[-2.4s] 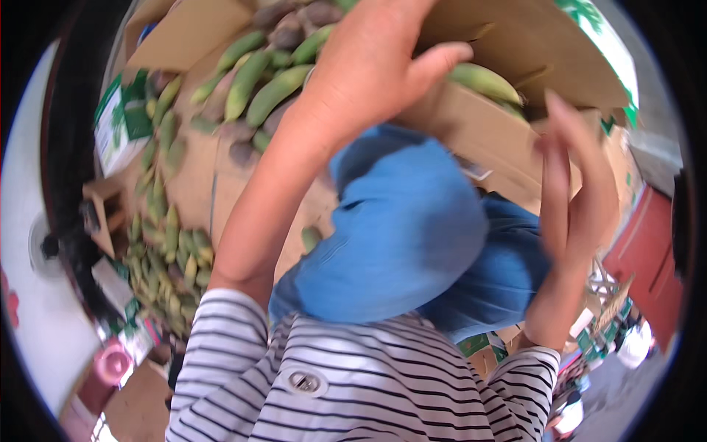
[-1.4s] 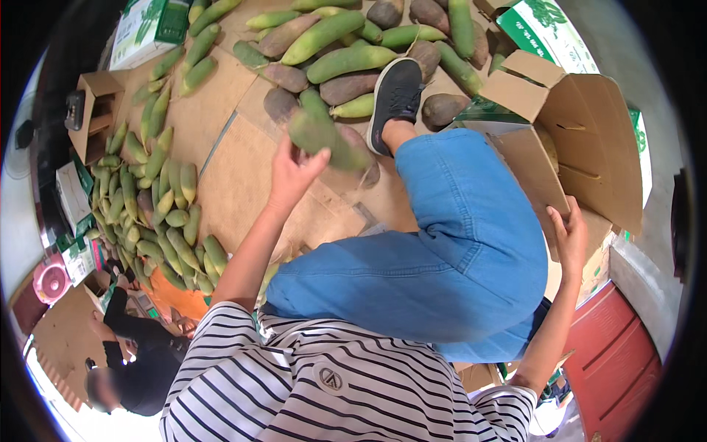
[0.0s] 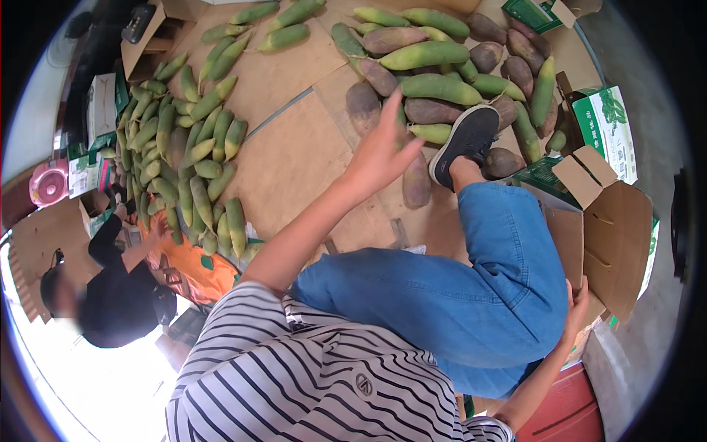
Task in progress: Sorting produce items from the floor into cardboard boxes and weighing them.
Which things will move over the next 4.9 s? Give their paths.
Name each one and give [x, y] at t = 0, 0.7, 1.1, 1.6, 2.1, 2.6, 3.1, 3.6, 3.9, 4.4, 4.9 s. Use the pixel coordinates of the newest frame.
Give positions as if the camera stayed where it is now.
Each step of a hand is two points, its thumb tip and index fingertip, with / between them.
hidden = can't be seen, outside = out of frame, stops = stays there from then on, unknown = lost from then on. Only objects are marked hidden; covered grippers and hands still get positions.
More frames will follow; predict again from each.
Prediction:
plump purple radish: [363, 107] [363, 107] [363, 107] [363, 107] [360, 103] [424, 123] hidden hidden hidden [577, 238] [577, 238]
yellowish green radish: hidden hidden hidden hidden hidden hidden [304, 257] [304, 257] [306, 263] [461, 131] [591, 266]
left hand: [420, 148]/[394, 95] [354, 207]/[352, 197] [364, 208]/[360, 201] [350, 219]/[347, 215] [375, 124]/[350, 120] [431, 151]/[419, 125] [490, 169]/[499, 132] [307, 244]/[302, 238] [321, 251]/[319, 247] [407, 125]/[421, 116] [460, 179]/[467, 154]

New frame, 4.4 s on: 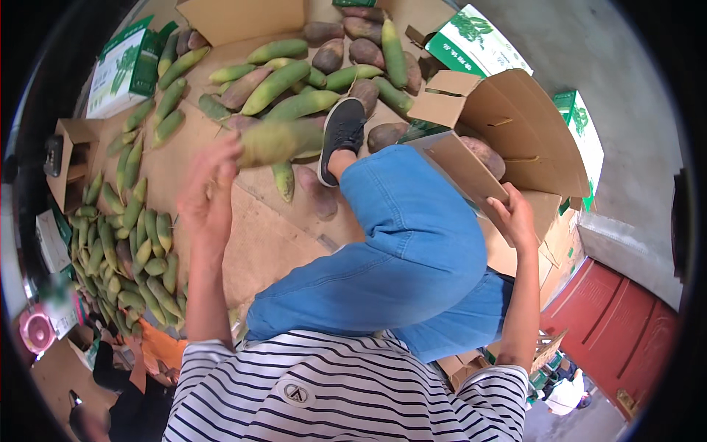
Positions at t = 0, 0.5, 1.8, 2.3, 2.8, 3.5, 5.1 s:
green and white cardboard gift box: [497, 144] [497, 144] [497, 144] [497, 144] [497, 144] [497, 144] [508, 171]
yellowish green radish: [278, 141] [517, 172] stops
tapered green radish: hidden hidden [251, 324] [251, 198] [330, 29] [434, 50] [346, 99]
left hand: [230, 165]/[237, 152] [325, 175]/[322, 151] [263, 313]/[259, 304] [243, 216]/[225, 200] [343, 53]/[321, 5] [496, 87]/[489, 20] [450, 212]/[506, 189]
right hand: [490, 200]/[499, 192] [487, 200]/[497, 191] [361, 138]/[365, 131] [487, 197]/[499, 187] [478, 196]/[492, 188] [483, 196]/[495, 187] [519, 283]/[517, 278]

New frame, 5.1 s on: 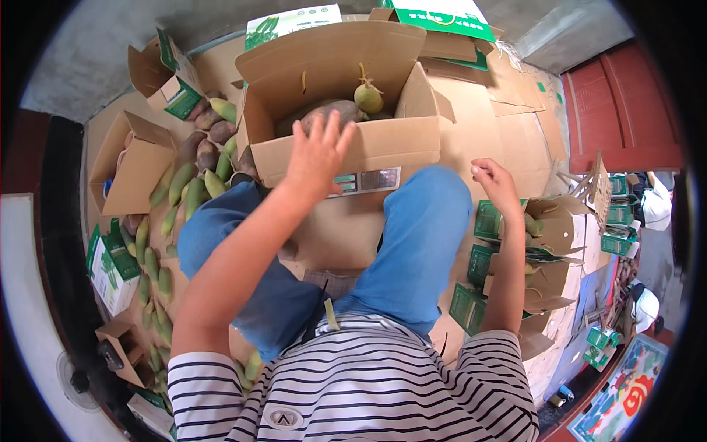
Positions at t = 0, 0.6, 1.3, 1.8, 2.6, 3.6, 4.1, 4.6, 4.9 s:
green and white cardboard gift box: [337, 110] [360, 93] [478, 94] [526, 163] [512, 146] stops
green and white cardboard gift box: [436, 22] [436, 22] [436, 22] [436, 22] [436, 22] [433, 40] [421, 21] [317, 101] [316, 102]
left hand: [333, 184]/[347, 124] [333, 146]/[337, 138] [447, 117]/[450, 115] [421, 167]/[436, 153] [345, 210]/[351, 185] [352, 212]/[358, 188] [352, 211]/[356, 185] [348, 206]/[346, 191] [364, 206]/[362, 196]
right hand: [474, 168]/[473, 166] [407, 46]/[408, 30] [503, 101]/[510, 110] [548, 204]/[546, 212] [444, 49]/[436, 52] [476, 63]/[472, 64] [471, 39]/[467, 39] [405, 150]/[376, 125] [373, 151]/[355, 108]

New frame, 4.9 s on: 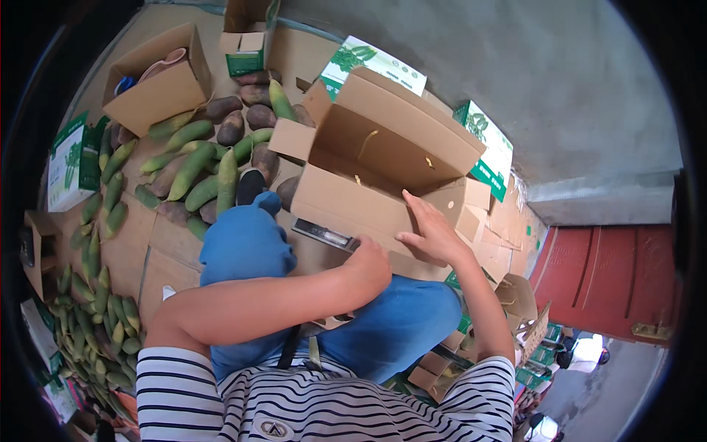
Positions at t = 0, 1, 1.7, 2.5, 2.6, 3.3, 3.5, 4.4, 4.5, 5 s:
green and white cardboard gift box: [381, 166] [358, 162] stops
tapered green radish: [226, 181] [225, 174] [301, 176] hidden hidden hidden hidden hidden hidden hidden
thick green radish: [202, 192] [202, 192] [202, 192] [202, 192] [202, 192] [202, 192] [219, 185] [291, 196] [365, 172] [352, 183]
left hand: [372, 278]/[373, 268] [231, 193]/[219, 185] [279, 231]/[260, 190] [276, 218]/[248, 174] [180, 213]/[132, 190] [203, 215]/[184, 194] [213, 209]/[198, 190] [264, 244]/[244, 205] [322, 217]/[307, 170] [266, 196]/[263, 178]
right hand: [401, 237]/[408, 193] [401, 218]/[402, 210] [401, 218]/[401, 209] [401, 216]/[399, 207] [402, 216]/[400, 208] [404, 218]/[402, 210] stops

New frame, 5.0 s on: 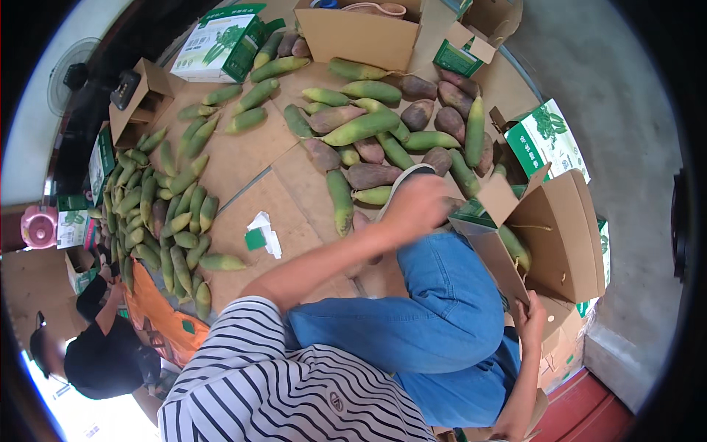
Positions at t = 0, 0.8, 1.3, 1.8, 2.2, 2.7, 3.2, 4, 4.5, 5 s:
green radish with pale tip: [340, 200] [340, 200] [340, 200] [340, 200] [340, 200] [340, 200] [338, 194] [546, 275] [529, 267] [529, 267]
long light green radish: [360, 127] [369, 145] [573, 269] hidden hidden hidden hidden hidden hidden hidden
small purple radish: [321, 155] [321, 155] [321, 155] [307, 187] [299, 206] [560, 301] hidden hidden [512, 260] [512, 260]
left hand: [444, 211]/[452, 194] [365, 172]/[350, 157] [533, 282]/[553, 248] [287, 217]/[270, 213] [310, 218]/[291, 208] [532, 284]/[551, 247] [352, 217]/[335, 210] [520, 281]/[547, 243] [363, 189]/[360, 163] [358, 195]/[352, 168]

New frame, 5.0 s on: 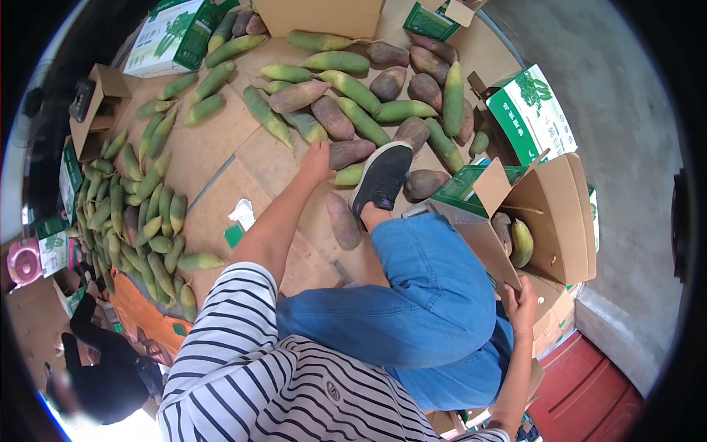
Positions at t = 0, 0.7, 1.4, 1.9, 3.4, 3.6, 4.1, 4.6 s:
long purple radish: [349, 154] [424, 214] hidden hidden [500, 211] [500, 211] hidden hidden
left hand: [335, 175]/[326, 147] [388, 249]/[390, 185] [557, 268]/[582, 241] [588, 368]/[614, 343] [498, 313]/[520, 296] [529, 345]/[571, 322] [307, 143]/[295, 116] [309, 120]/[296, 95]

